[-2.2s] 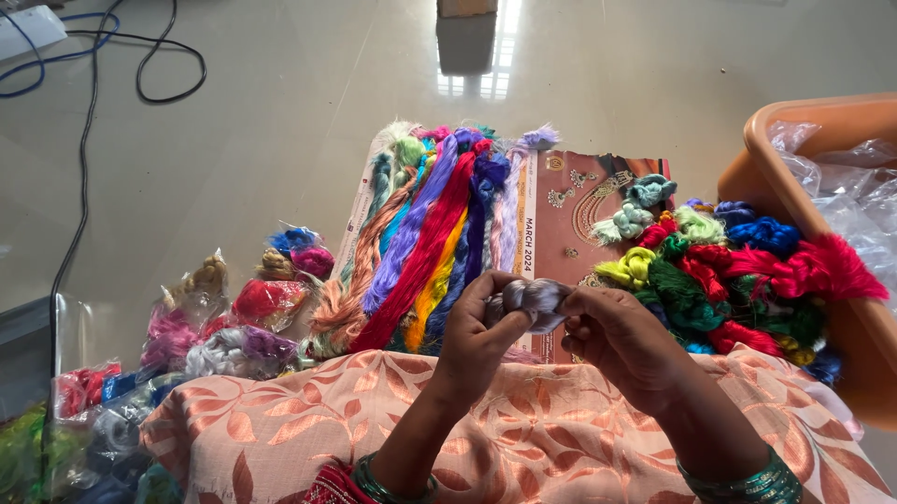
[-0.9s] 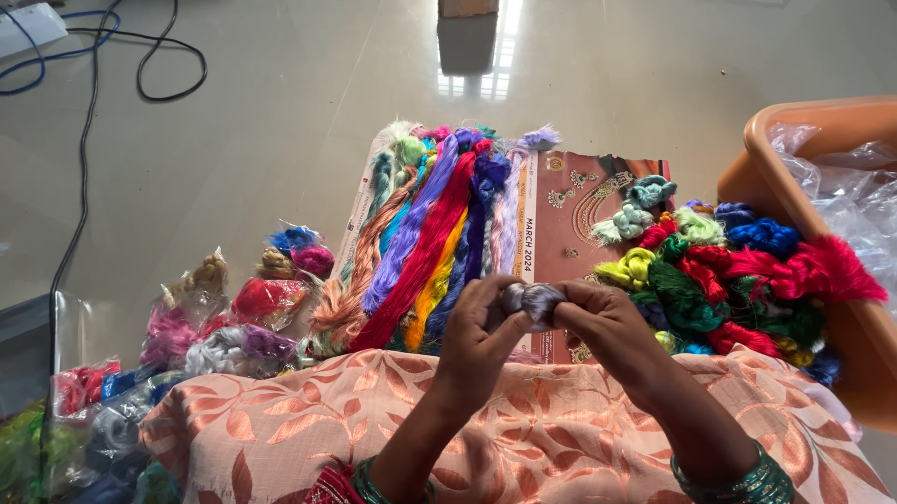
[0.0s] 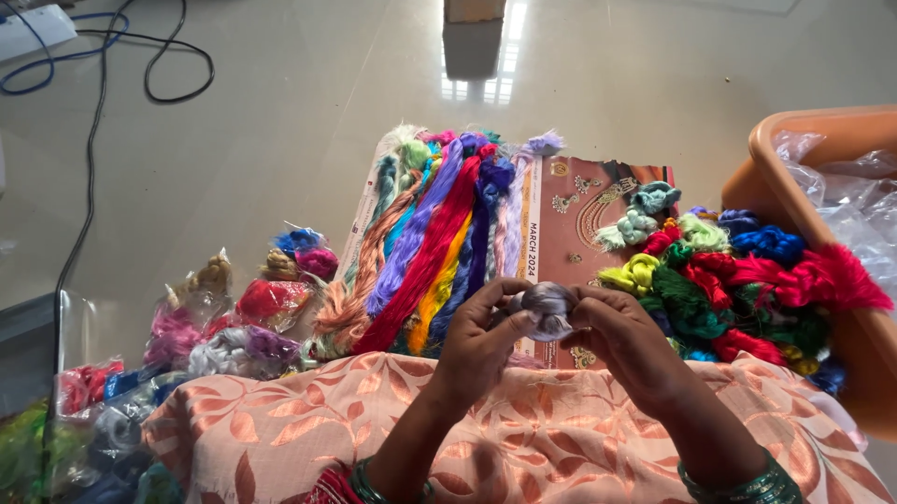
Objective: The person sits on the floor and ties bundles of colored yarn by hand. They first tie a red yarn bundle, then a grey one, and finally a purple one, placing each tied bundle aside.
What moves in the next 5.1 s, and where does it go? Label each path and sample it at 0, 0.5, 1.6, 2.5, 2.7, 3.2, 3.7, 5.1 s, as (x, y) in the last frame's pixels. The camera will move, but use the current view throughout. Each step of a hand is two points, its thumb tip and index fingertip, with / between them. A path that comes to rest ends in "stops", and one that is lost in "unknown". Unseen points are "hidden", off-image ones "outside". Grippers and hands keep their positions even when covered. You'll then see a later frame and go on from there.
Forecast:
grey yarn bundle: (544, 309) (533, 307) (554, 324) (607, 347) (569, 335) (596, 369) (659, 435) (570, 348)
left hand: (530, 316)/(534, 293) (520, 309)/(536, 306) (538, 338)/(532, 333) (601, 363)/(585, 350) (515, 364)/(508, 356) (610, 373)/(594, 345) (605, 393)/(611, 368) (516, 379)/(514, 355)
right hand: (575, 306)/(552, 310) (565, 302)/(541, 301) (622, 346)/(596, 302) (753, 383)/(709, 367) (714, 352)/(673, 318) (693, 386)/(652, 356) (742, 470)/(676, 394) (644, 375)/(631, 349)

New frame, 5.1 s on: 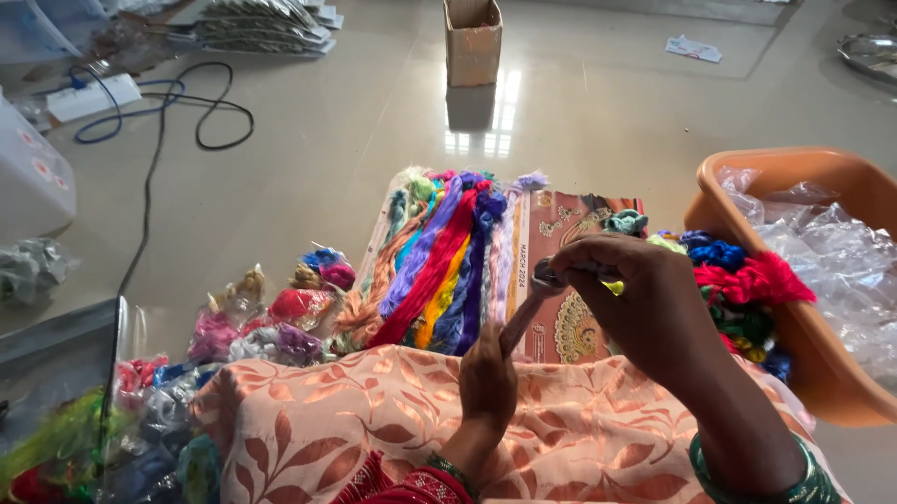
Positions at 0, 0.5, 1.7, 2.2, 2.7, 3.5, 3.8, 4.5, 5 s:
grey yarn bundle: (534, 297) (539, 285) (591, 327) (528, 379) (519, 345) (496, 289) (497, 287) (505, 299) (501, 289)
left hand: (500, 343)/(499, 324) (573, 329)/(552, 275) (502, 362)/(501, 389) (452, 315)/(469, 330) (506, 352)/(545, 383) (497, 295)/(509, 305) (498, 287)/(514, 305) (499, 311)/(502, 314) (507, 306)/(508, 311)
right hand: (567, 280)/(559, 265) (568, 281)/(556, 268) (669, 312)/(653, 296) (619, 422)/(609, 399) (549, 309)/(541, 299) (536, 294)/(509, 303) (517, 308)/(510, 315) (522, 305)/(512, 293) (523, 305)/(510, 298)

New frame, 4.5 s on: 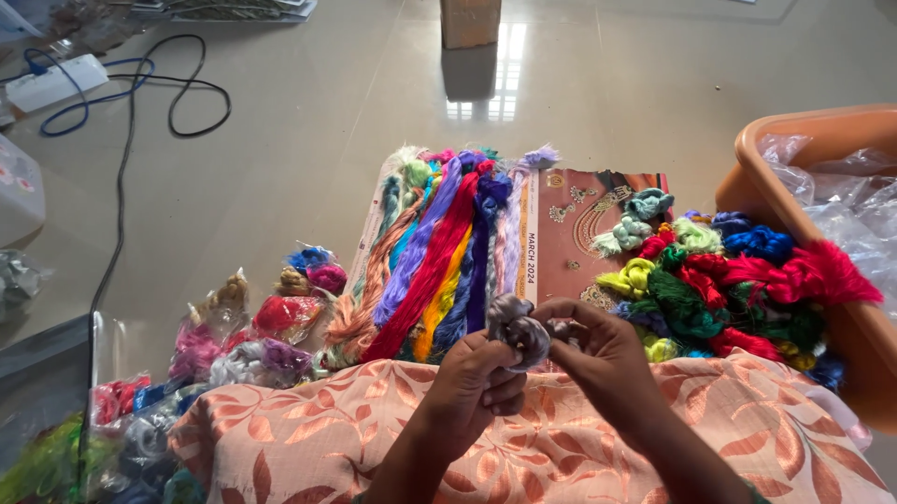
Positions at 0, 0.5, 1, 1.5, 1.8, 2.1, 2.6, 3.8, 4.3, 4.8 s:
left hand: (512, 350)/(517, 355) (523, 343)/(524, 348) (528, 334)/(539, 319) (519, 349)/(520, 333) (538, 348)/(530, 331) (522, 335)/(526, 331) (521, 340)/(523, 341) (504, 342)/(504, 351) (503, 339)/(501, 350) (498, 329)/(503, 339)
right hand: (541, 340)/(528, 321) (543, 338)/(526, 327) (543, 342)/(539, 337) (547, 336)/(538, 335) (549, 332)/(542, 333) (542, 340)/(536, 326) (552, 337)/(537, 328) (553, 348)/(538, 355) (549, 335)/(522, 333) (548, 329)/(529, 324)

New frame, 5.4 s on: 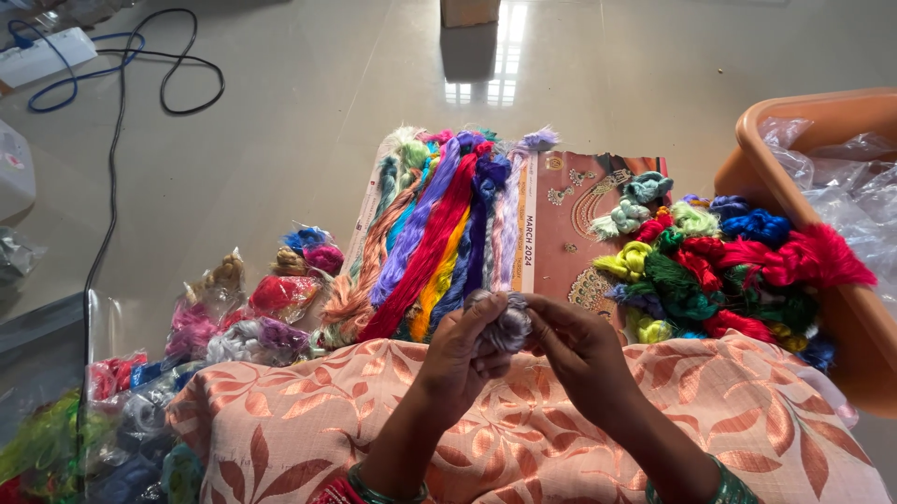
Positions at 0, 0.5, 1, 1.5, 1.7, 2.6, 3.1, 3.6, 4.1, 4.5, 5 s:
grey yarn bundle: (505, 321) (498, 313) (518, 312) (521, 306) (522, 295) (547, 289) (732, 257) stops
left hand: (496, 299)/(504, 324) (495, 298)/(506, 315) (523, 332)/(528, 313) (509, 332)/(521, 326) (503, 308)/(518, 320) (503, 312)/(518, 319) (501, 318)/(514, 322) (510, 325)/(520, 330) (519, 328)/(526, 330) (526, 326)/(531, 325) (505, 320)/(511, 322)
right hand: (531, 320)/(513, 304) (516, 341)/(520, 308) (548, 325)/(545, 310) (558, 312)/(543, 288) (556, 308)/(544, 281) (592, 291)/(582, 273) (757, 250)/(767, 241) (678, 241)/(693, 231) (475, 215)/(472, 206) (467, 164)/(467, 155) (487, 141)/(478, 137)

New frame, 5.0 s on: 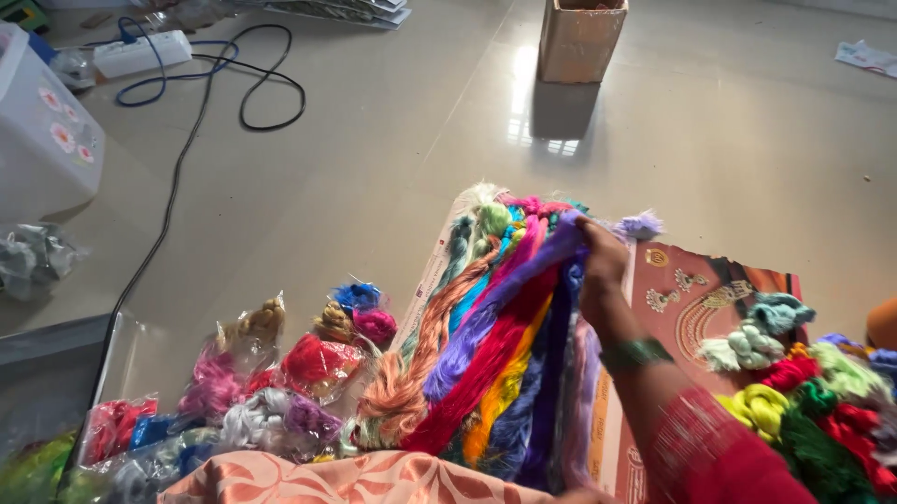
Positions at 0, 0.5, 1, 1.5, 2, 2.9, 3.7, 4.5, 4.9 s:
purple yarn bundle: (502, 287) (606, 444) outside outside outside outside outside outside (802, 477)
left hand: (593, 476)/(601, 481) (579, 456)/(599, 462) outside outside outside/(577, 459) (622, 468)/(622, 449) (886, 496)/(869, 450) outside/(828, 401) outside
right hand: (587, 226)/(575, 218) (678, 498)/(659, 471) outside outside outside outside outside outside outside

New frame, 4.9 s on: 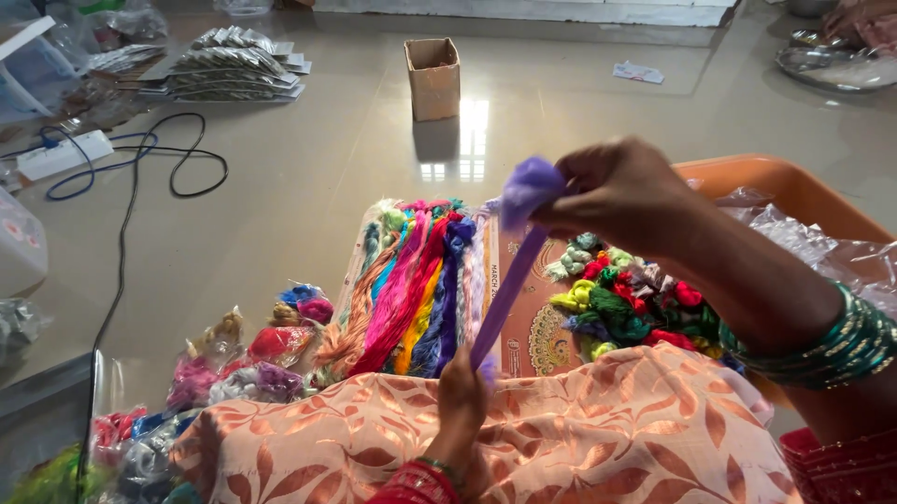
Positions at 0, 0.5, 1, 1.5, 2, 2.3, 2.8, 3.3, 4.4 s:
purple yarn bundle: (521, 259) (523, 289) (542, 273) (550, 275) (538, 279) (544, 280) (498, 273) (507, 294) (482, 321)
left hand: (474, 355)/(478, 356) (522, 344)/(499, 271) (557, 281)/(561, 283) (533, 279)/(531, 267) (540, 279)/(507, 234) (540, 285)/(523, 245) (455, 336)/(466, 338) (520, 301)/(489, 218) (474, 280)/(514, 313)
right hand: (536, 218)/(534, 204) (528, 250)/(525, 243) (560, 233)/(545, 237) (547, 271)/(522, 221) (526, 301)/(515, 266) (536, 297)/(535, 275) (520, 240)/(519, 222) (509, 248)/(517, 231) (522, 270)/(505, 257)

